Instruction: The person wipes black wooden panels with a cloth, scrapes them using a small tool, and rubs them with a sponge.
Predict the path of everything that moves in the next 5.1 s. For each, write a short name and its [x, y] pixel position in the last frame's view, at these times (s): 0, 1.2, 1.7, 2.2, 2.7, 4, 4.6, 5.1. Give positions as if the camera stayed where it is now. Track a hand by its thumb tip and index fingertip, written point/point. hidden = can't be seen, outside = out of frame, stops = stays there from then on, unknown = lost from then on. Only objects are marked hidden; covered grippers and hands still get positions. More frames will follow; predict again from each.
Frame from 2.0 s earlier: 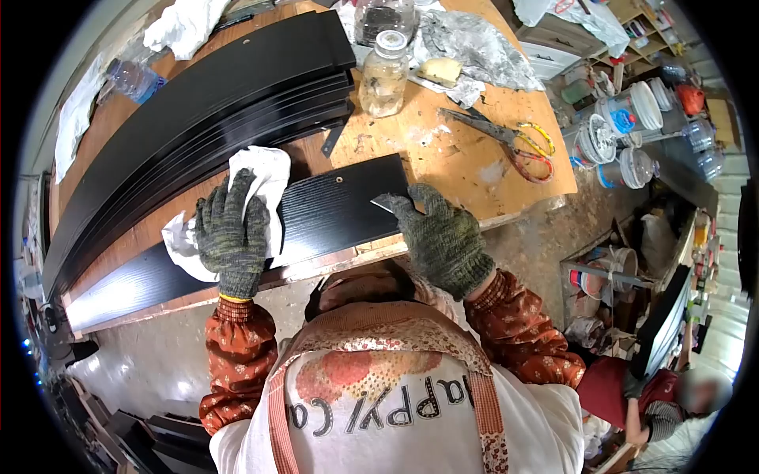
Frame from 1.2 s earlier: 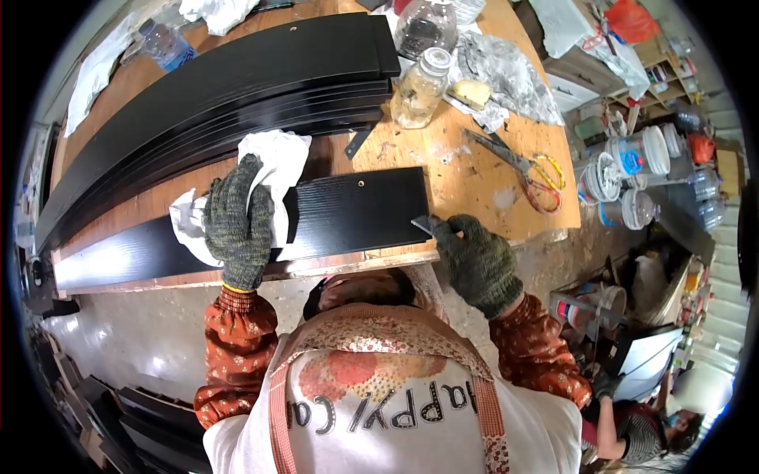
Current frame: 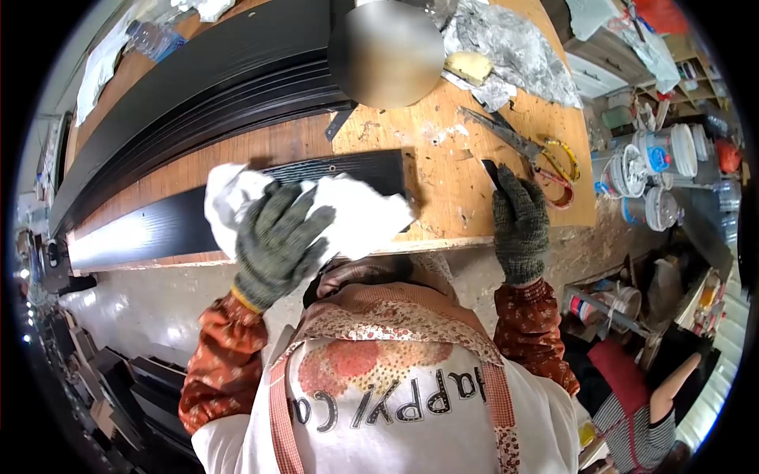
white wiping cloth: [314, 213] [217, 207] [257, 189] [275, 164] [364, 217] [364, 158] [246, 192] [177, 230]
small metal blade: [491, 173] hidden hidden [494, 206] [494, 206] hidden hidden hidden
small clear bottle with white cap: [386, 62] [386, 62] [336, 175] [443, 201] [548, 180] [435, 49] hidden hidden
left hand: [321, 240]/[331, 210] [190, 207]/[221, 185] [262, 210]/[256, 189] [266, 191]/[262, 161] [358, 248]/[393, 225] [384, 173]/[375, 133] [331, 190]/[343, 168] [224, 235]/[209, 217]
right hand: [498, 195]/[501, 171] [353, 85]/[411, 18] [372, 176]/[342, 117] [322, 188]/[328, 148] [503, 188]/[560, 148] [400, 79]/[437, 30] [341, 95]/[360, 37] [277, 120]/[286, 52]

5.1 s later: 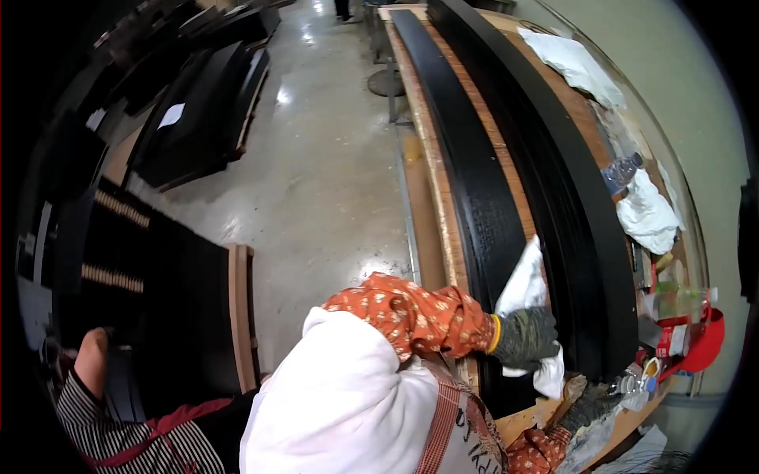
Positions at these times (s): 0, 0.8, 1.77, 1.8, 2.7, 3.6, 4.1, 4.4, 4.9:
white wiping cloth: [529, 306] [453, 101] [432, 97] [432, 97] [404, 30] [405, 19] [454, 88] [504, 187] [520, 240]
left hand: [534, 368]/[543, 351] [457, 106]/[467, 93] [455, 116]/[462, 103] [454, 117]/[461, 104] [416, 28]/[409, 22] [416, 39]/[419, 33] [471, 104]/[475, 89] [483, 197]/[497, 173] [488, 255]/[511, 246]
right hand: [574, 375]/[606, 377] [586, 392]/[599, 400] [504, 312]/[526, 307] [506, 329]/[526, 327] [510, 309]/[520, 312] [509, 246]/[520, 249] [527, 412]/[545, 418] outside outside

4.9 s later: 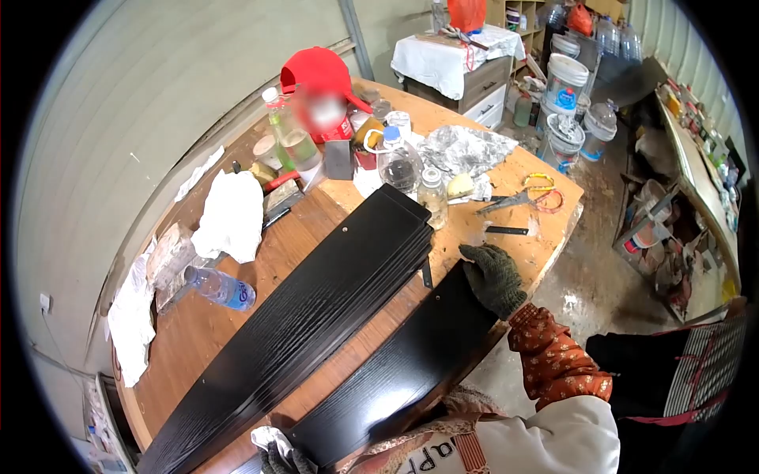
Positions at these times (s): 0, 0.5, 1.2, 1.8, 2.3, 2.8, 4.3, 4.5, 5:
white wiping cloth: [270, 440] [267, 443] [264, 459] [264, 460] hidden hidden hidden hidden outside
clear jug with blue cap and white handle: [398, 164] [398, 164] [335, 160] [345, 134] [345, 134] [345, 134] [345, 134] [345, 134] hidden
yellow scraper pad with black end: [368, 130] [368, 130] [368, 130] [362, 144] [331, 143] [299, 181] [382, 174] [374, 139] [281, 269]
long dark metal blade: hidden hidden hidden hidden hidden [372, 134] [399, 127] [394, 98] [255, 419]
left hand: [297, 454]/[278, 448] [292, 445]/[271, 447] [285, 447]/[268, 455] [286, 449]/[266, 453] [297, 228]/[240, 199] [332, 165]/[305, 157] [384, 183]/[369, 172] [392, 141]/[383, 124] [281, 337]/[226, 299]
right hand: [468, 265]/[466, 249] [427, 147]/[426, 120] [313, 158]/[298, 156] [377, 143]/[356, 125] [367, 128]/[346, 115] [385, 127]/[371, 118] [415, 115]/[409, 112] [416, 87]/[409, 83] [292, 252]/[284, 244]

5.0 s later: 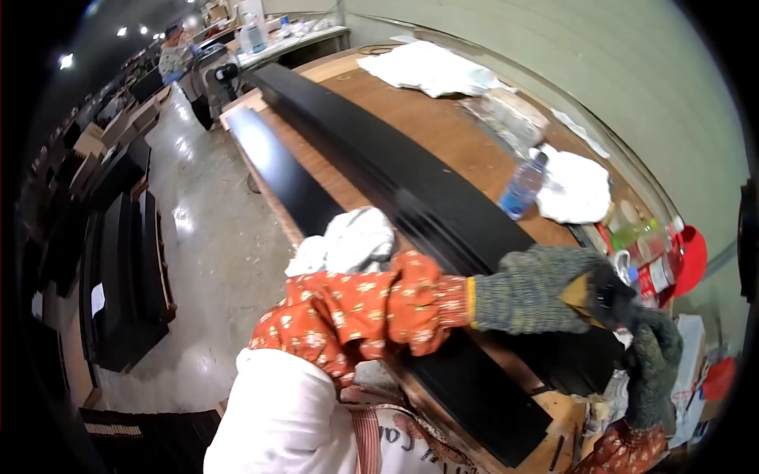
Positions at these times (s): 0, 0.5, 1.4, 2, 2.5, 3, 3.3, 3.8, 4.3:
yellow scraper pad with black end: [596, 296] [174, 188] [195, 131] [205, 118] [211, 124] [215, 119] [217, 114] stops
long dark metal blade: [498, 297] [188, 174] [203, 125] [205, 118] [214, 137] [224, 138] [228, 139] stops
left hand: [584, 331]/[601, 265] [198, 208]/[192, 186] [201, 139]/[201, 131] [205, 129]/[213, 120] [210, 133]/[218, 125] [212, 128]/[223, 121] [213, 124]/[224, 116] [216, 117]/[226, 112] [217, 118]/[227, 112]
right hand: [638, 335]/[636, 320] [196, 171]/[199, 166] [209, 120]/[207, 122] [200, 120]/[203, 124] [207, 142]/[213, 141] [216, 142]/[219, 144] [217, 144]/[224, 145] stops

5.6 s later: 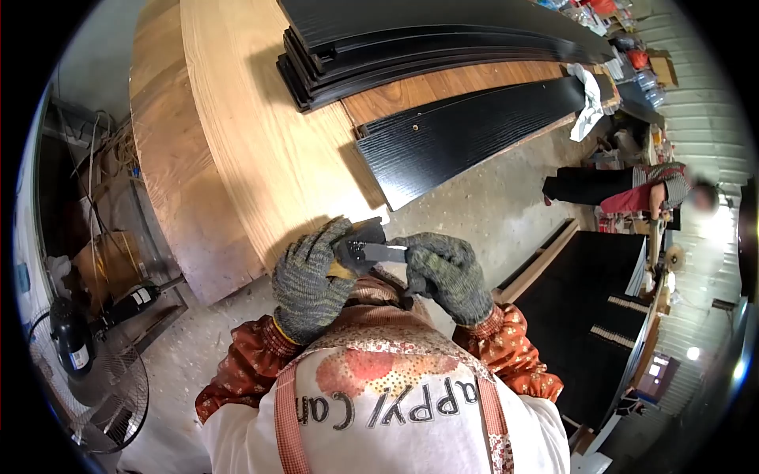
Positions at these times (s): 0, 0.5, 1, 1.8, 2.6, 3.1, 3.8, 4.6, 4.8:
yellow scraper pad with black end: [357, 249] [350, 255] [291, 215] [294, 228] [510, 233] [597, 239] [637, 175] [644, 139] [639, 116]
long dark metal blade: [382, 252] [407, 224] [395, 195] [402, 185] [554, 229] [615, 247] [640, 181] [639, 143] [642, 120]
left hand: [358, 262]/[342, 220] [349, 268]/[336, 226] [314, 236]/[285, 215] [309, 242]/[287, 221] [516, 253]/[510, 214] [593, 254]/[599, 239] [639, 183]/[638, 175] [646, 145]/[644, 135] [641, 122]/[638, 112]
right hand: [416, 250]/[399, 245] [438, 230]/[420, 226] [420, 230]/[417, 197] [446, 198]/[428, 192] [574, 242]/[561, 232] [619, 265]/[620, 253] [647, 191]/[641, 185] [646, 148]/[641, 146] [648, 128]/[644, 124]

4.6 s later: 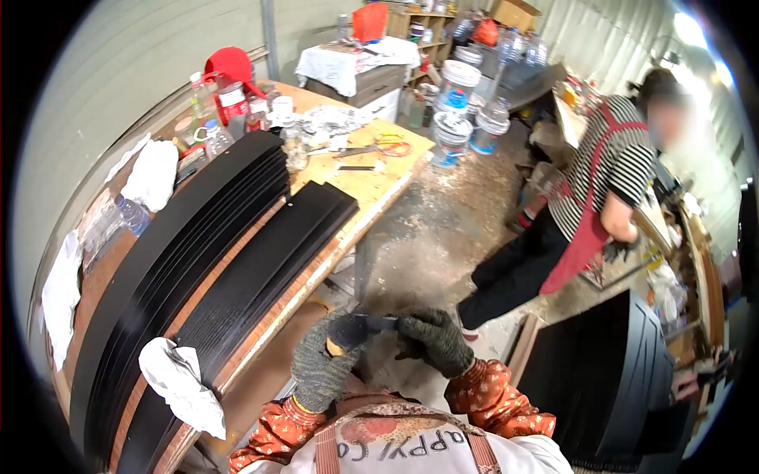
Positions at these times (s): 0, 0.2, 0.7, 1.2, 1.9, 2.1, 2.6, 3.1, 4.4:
clear jug with blue cap and white handle: [218, 141] [218, 141] [218, 141] [218, 141] [218, 141] [225, 143] [239, 115] [275, 127] hidden
yellow scraper pad with black end: [345, 334] [315, 264] [281, 203] [262, 269] [266, 223] [267, 244] [258, 283] [259, 233] [166, 323]
long dark metal blade: [379, 322] [363, 237] [344, 115] [259, 109] [262, 102] [263, 100] [266, 93] hidden hidden
left hand: [368, 343]/[349, 316] [332, 272]/[311, 252] [296, 208]/[272, 195] [277, 260]/[247, 279] [286, 218]/[251, 227] [279, 239]/[248, 244] [276, 273]/[244, 287] [280, 228]/[247, 229] [179, 351]/[149, 350]
right hand: [409, 319]/[397, 319] [387, 244]/[378, 237] [363, 114]/[357, 114] [265, 102]/[264, 103] [245, 107]/[230, 97] [214, 120]/[198, 112] [231, 91]/[221, 91] [274, 101]/[261, 100] [172, 326]/[165, 308]

